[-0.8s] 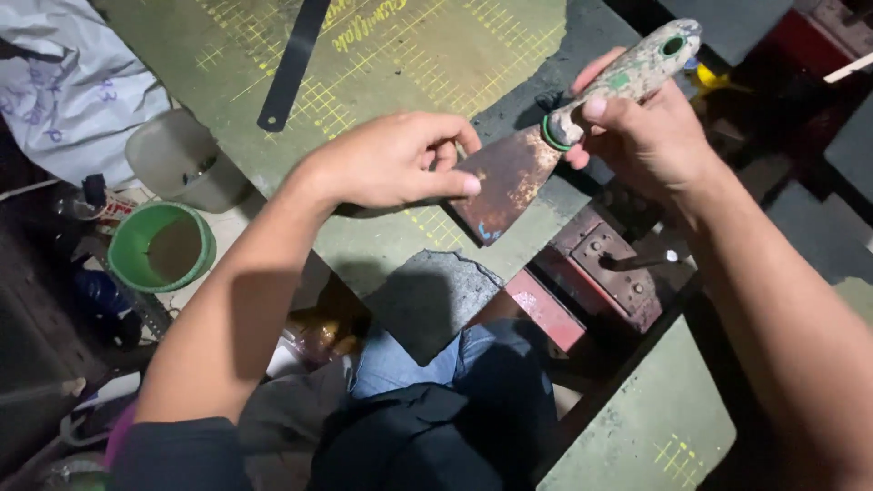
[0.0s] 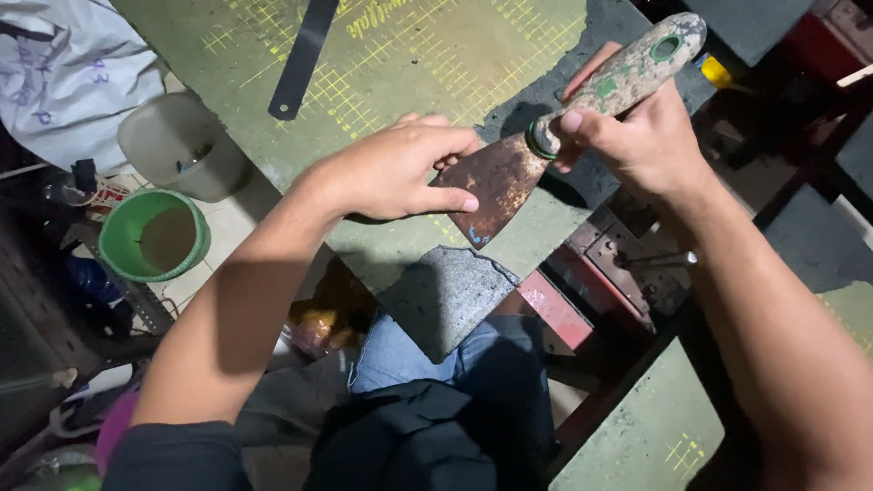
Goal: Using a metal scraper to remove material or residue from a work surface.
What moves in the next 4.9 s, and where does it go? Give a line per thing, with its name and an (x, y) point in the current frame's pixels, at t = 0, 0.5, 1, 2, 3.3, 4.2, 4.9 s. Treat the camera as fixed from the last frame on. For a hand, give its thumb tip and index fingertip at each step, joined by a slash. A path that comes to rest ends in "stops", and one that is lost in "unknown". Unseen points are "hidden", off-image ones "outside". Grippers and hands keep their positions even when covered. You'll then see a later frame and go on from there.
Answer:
rusty metal scraper with green handle: (548, 135) (547, 131) (542, 135) (538, 144) (496, 156) (491, 144) (459, 154)
left hand: (473, 207)/(470, 167) (474, 203)/(463, 170) (473, 207)/(459, 173) (468, 212)/(440, 185) (456, 225)/(427, 220) (449, 209)/(429, 209) (437, 213)/(403, 213)
right hand: (561, 117)/(575, 109) (561, 106)/(571, 96) (560, 112)/(570, 97) (559, 128)/(560, 105) outside/(516, 44) outside/(499, 14) outside/(460, 74)

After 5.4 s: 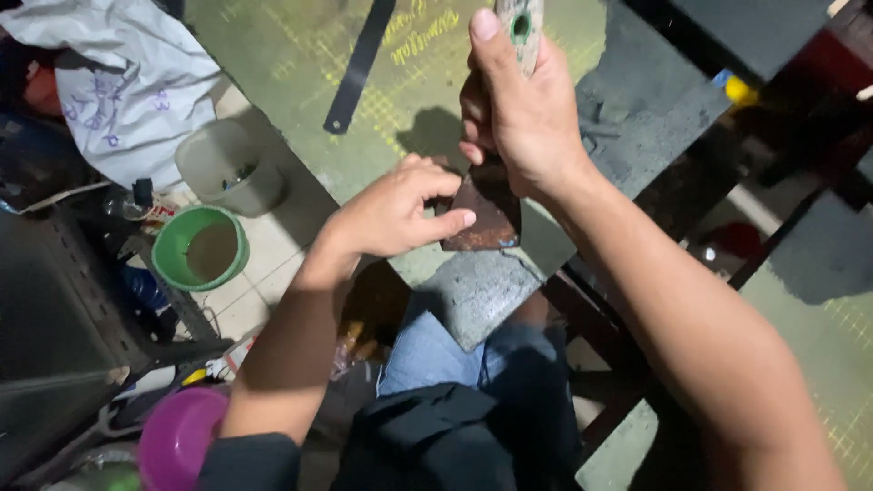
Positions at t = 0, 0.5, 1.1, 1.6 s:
rusty metal scraper with green handle: (491, 164) (485, 145) (494, 163) (490, 142)
left hand: (472, 216)/(440, 219) (473, 203)/(438, 205) (482, 216)/(428, 219) (483, 199)/(434, 213)
right hand: (476, 16)/(498, 87) (469, 32)/(464, 70) (477, 33)/(491, 79) outside/(465, 46)

